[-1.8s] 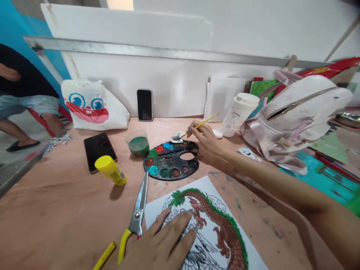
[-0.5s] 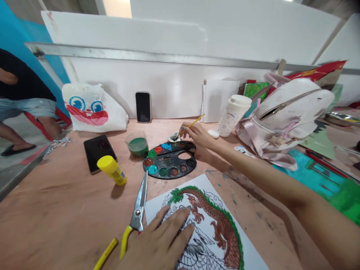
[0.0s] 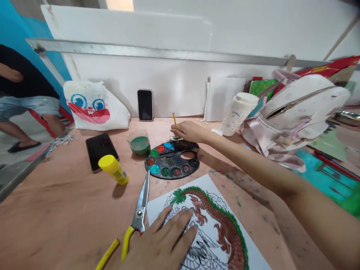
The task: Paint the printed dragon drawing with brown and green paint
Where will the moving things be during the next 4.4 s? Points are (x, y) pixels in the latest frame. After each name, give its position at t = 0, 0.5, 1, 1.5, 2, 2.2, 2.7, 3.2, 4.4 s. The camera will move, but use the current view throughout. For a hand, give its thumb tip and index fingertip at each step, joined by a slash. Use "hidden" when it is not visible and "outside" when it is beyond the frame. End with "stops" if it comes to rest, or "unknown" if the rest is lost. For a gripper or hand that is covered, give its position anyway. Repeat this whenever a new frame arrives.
yellow paintbrush: (175, 125) (191, 116) (183, 120) (195, 123) (188, 128) (188, 125) (191, 120) (192, 124) (195, 120)
left hand: (172, 253)/(194, 229) outside/(193, 229) (176, 269)/(196, 228) (182, 264)/(197, 228) (175, 264)/(190, 223) (171, 257)/(188, 221) (174, 259)/(190, 221) (174, 258)/(190, 221) (178, 260)/(189, 222)
right hand: (171, 131)/(176, 137) (183, 117)/(183, 126) (173, 129)/(172, 125) (183, 130)/(181, 126) (182, 134)/(186, 138) (181, 132)/(186, 137) (179, 127)/(178, 125) (181, 125)/(180, 123) (188, 122)/(187, 128)

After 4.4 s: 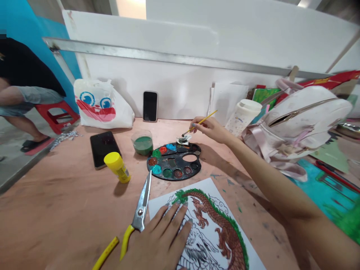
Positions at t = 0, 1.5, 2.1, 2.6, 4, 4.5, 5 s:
yellow paintbrush: (200, 123) (204, 124) (205, 130) (203, 130) (204, 130) (207, 132) (207, 137)
left hand: (176, 263)/(189, 225) (174, 260)/(191, 222) (174, 264)/(189, 225) (172, 263)/(193, 224) (171, 268)/(191, 228) (182, 261)/(192, 223) (178, 259)/(191, 223)
right hand: (192, 124)/(191, 130) (195, 126)/(195, 133) (190, 126)/(196, 138) (187, 128)/(194, 139) (191, 123)/(195, 138) (194, 134)/(196, 139) (197, 143)/(200, 145)

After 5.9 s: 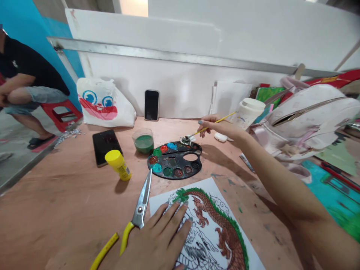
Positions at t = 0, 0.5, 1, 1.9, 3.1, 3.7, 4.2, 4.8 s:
yellow paintbrush: (211, 125) (205, 128) (205, 128) (204, 126) (196, 135) (203, 133) (201, 134) (199, 132)
left hand: (167, 263)/(189, 226) (168, 261)/(188, 225) (170, 257)/(191, 222) (174, 251)/(189, 222) (165, 256)/(191, 223) (166, 256)/(190, 223) (165, 257)/(189, 223) (167, 253)/(192, 221)
right hand: (197, 123)/(199, 132) (190, 123)/(194, 135) (188, 124)/(196, 136) (191, 121)/(194, 128) (184, 132)/(194, 140) (188, 135)/(189, 136) (186, 134)/(194, 141) (188, 132)/(186, 130)

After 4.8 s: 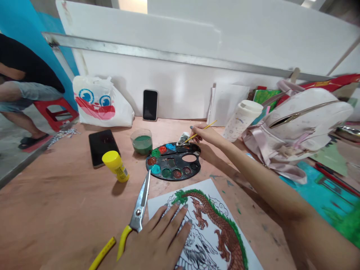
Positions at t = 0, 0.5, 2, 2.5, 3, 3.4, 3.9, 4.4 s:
yellow paintbrush: (199, 133) (198, 134) (203, 134) (202, 133) (201, 135) (204, 136) (199, 133) (206, 126)
left hand: (166, 257)/(191, 224) (166, 249)/(188, 223) (163, 241)/(188, 224) (164, 244)/(188, 225) (165, 255)/(189, 224) (167, 255)/(190, 225) (164, 255)/(191, 224) (164, 252)/(189, 224)
right hand: (187, 133)/(185, 131) (188, 131)/(187, 132) (188, 136)/(193, 141) (185, 132)/(189, 141) (187, 135)/(189, 145) (191, 139)/(189, 140) (183, 134)/(188, 144) (191, 120)/(191, 134)

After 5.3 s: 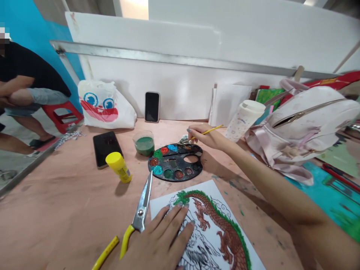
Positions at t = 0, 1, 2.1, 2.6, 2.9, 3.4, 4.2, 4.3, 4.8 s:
yellow paintbrush: (204, 133) (189, 140) (180, 157) stops
left hand: (164, 258)/(192, 227) (163, 258)/(191, 227) (179, 259)/(196, 222) (164, 257)/(191, 227) stops
right hand: (189, 133)/(190, 142) (178, 142)/(175, 147) (174, 159)/(170, 162) stops

